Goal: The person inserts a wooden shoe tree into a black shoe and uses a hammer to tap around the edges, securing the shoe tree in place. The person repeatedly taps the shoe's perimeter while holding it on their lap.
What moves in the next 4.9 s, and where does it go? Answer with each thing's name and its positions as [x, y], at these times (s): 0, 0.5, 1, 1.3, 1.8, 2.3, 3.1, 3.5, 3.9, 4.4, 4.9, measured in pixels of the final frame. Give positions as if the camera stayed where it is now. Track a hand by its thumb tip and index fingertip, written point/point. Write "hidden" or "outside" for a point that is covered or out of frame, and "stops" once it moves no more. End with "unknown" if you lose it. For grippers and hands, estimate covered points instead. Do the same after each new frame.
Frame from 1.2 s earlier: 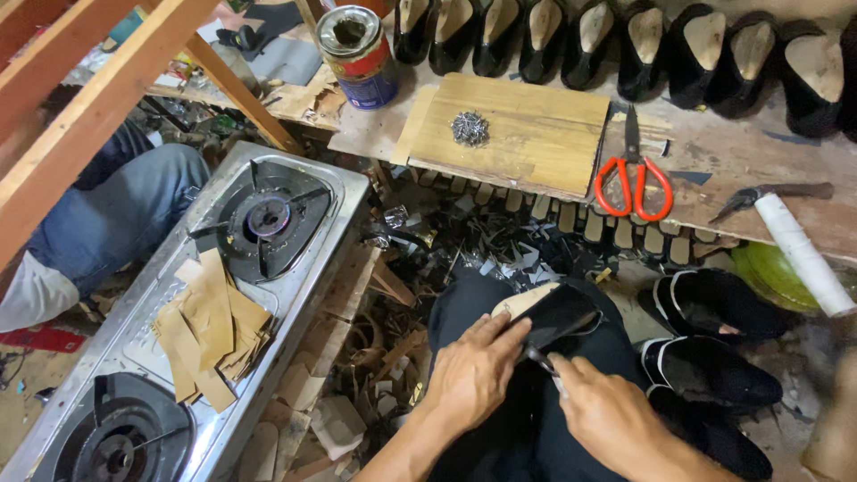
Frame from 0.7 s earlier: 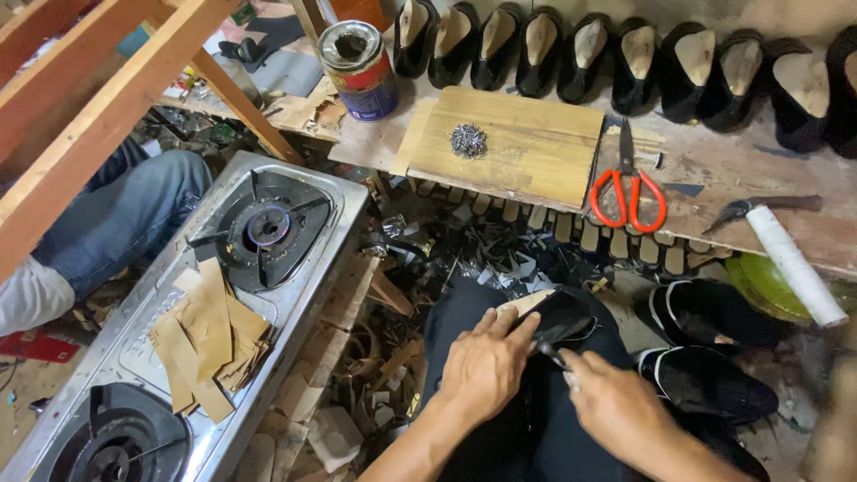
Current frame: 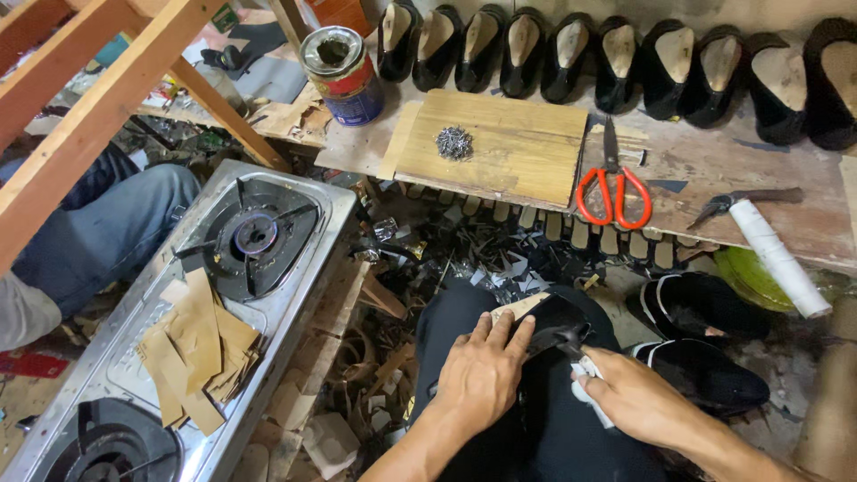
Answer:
black shoe with wooden shoe tree: [542, 325] [538, 326] [534, 328] [535, 321] [518, 333] [517, 336] [513, 333] [513, 335] [536, 328] [564, 406] [580, 437]
hammer tool with white-wrapped handle: [584, 372] [578, 366] [598, 370] [597, 369] [558, 371] [526, 379] [547, 407] [537, 424] [531, 439] [634, 443] [640, 459]
left hand: [518, 357]/[524, 316] [520, 348]/[521, 315] [519, 344]/[517, 307] [517, 344]/[519, 304] [487, 351]/[488, 327] [488, 386]/[491, 321] [493, 384]/[489, 314] [485, 386]/[490, 314] [534, 359]/[528, 306] [579, 366]/[569, 303] [579, 454]/[574, 367]
right hand: [581, 379]/[574, 370] [578, 378]/[574, 349] [583, 372]/[584, 353] [570, 369]/[575, 369] [556, 379]/[571, 385] [539, 394]/[546, 389] [527, 404]/[535, 390] [514, 400]/[530, 394] [515, 435]/[516, 415] [611, 450]/[594, 427] outside/[605, 467]

